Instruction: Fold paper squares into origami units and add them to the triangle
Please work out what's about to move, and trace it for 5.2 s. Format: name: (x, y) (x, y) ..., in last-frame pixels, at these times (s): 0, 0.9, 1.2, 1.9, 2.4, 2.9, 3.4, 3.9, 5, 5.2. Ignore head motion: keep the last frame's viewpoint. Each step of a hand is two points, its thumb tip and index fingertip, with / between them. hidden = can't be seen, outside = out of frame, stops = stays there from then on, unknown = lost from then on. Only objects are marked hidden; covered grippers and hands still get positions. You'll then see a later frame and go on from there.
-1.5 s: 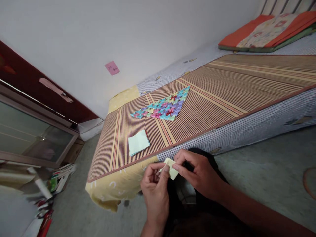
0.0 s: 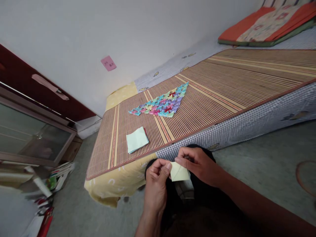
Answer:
yellow origami paper unit: (179, 172) (172, 158) (170, 155) (170, 156) (171, 161) (174, 173) (180, 170) (171, 161) (172, 158) (172, 161)
left hand: (171, 162)/(172, 168) (167, 159)/(168, 163) (170, 159)/(169, 162) (168, 162)/(171, 163) (169, 163)/(168, 168) (174, 164)/(173, 165) (175, 164)/(174, 168) (167, 160)/(166, 164) (170, 159)/(165, 160) (173, 161)/(169, 165)
right hand: (174, 161)/(184, 166) (170, 167)/(175, 169) (174, 158)/(177, 164) (180, 160)/(176, 163) (179, 162)/(179, 168) (178, 166)/(180, 170) (175, 156)/(184, 165) (172, 169)/(184, 176) (177, 159)/(178, 163) (179, 159)/(174, 162)

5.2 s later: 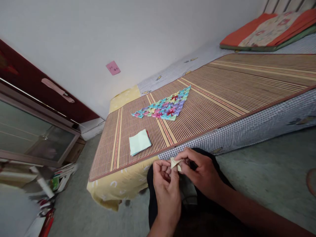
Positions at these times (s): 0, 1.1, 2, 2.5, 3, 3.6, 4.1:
yellow origami paper unit: (175, 164) (176, 165) (179, 177) (174, 157) (171, 159) (171, 164) (171, 165)
left hand: (176, 164)/(172, 168) (173, 164)/(173, 166) (180, 169)/(177, 170) (172, 161)/(170, 156) (168, 163)/(170, 165) (168, 164)/(165, 165) (172, 166)/(172, 172)
right hand: (181, 163)/(177, 165) (179, 164)/(181, 169) (179, 168)/(177, 166) (181, 158)/(180, 164) (177, 161)/(178, 167) (176, 164)/(178, 167) (173, 165)/(177, 173)

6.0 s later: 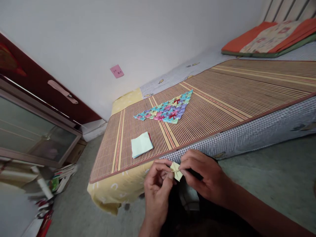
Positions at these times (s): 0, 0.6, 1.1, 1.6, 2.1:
left hand: (172, 171)/(172, 174) (176, 167)/(174, 162) (175, 163)/(178, 160) (174, 163)/(178, 162) (172, 161)/(178, 161)
right hand: (183, 167)/(181, 175) (187, 171)/(182, 174) (180, 167)/(176, 169) (183, 169)/(176, 168) (180, 163)/(176, 165)

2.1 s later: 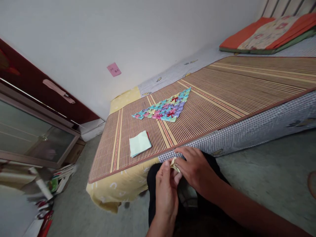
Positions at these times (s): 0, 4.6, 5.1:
yellow origami paper unit: (174, 165) hidden (142, 119)

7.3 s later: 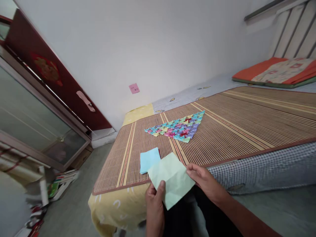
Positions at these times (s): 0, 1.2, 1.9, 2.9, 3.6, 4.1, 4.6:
light green paper square: (171, 180) (192, 191) (168, 193) (190, 196) (193, 200) stops
left hand: (164, 181)/(165, 175) (179, 194)/(181, 205) (174, 191)/(171, 189) (194, 197)/(194, 205) (187, 190)/(183, 180) (190, 190)/(175, 173) (189, 189)/(175, 175)
right hand: (184, 168)/(186, 174) (200, 173)/(202, 178) (189, 189)/(192, 197) (190, 182)/(197, 190) (195, 182)/(199, 186) (196, 183)/(203, 190) (193, 184)/(198, 189)

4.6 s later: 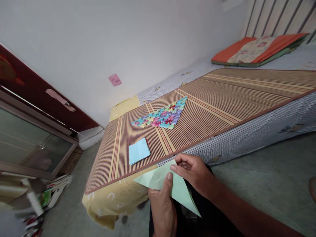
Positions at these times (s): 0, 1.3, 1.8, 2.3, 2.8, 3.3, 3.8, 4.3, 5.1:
light green paper square: (170, 181) (171, 181) (156, 172) (157, 171) (157, 173) (148, 173) (150, 175) (150, 175) (146, 176)
left hand: (169, 171)/(158, 161) (167, 174)/(163, 165) (153, 167)/(150, 161) (154, 167)/(147, 160) (155, 168)/(149, 162) (144, 167)/(144, 167) (145, 169)/(144, 165) (147, 169)/(143, 163) (142, 170)/(140, 166)
right hand: (171, 166)/(176, 169) (168, 164)/(178, 168) (170, 163)/(172, 165) (158, 178)/(160, 182) (167, 175)/(168, 188) (170, 186)/(169, 177) (169, 185)/(167, 175) (167, 181)/(173, 187) (182, 175)/(185, 179)

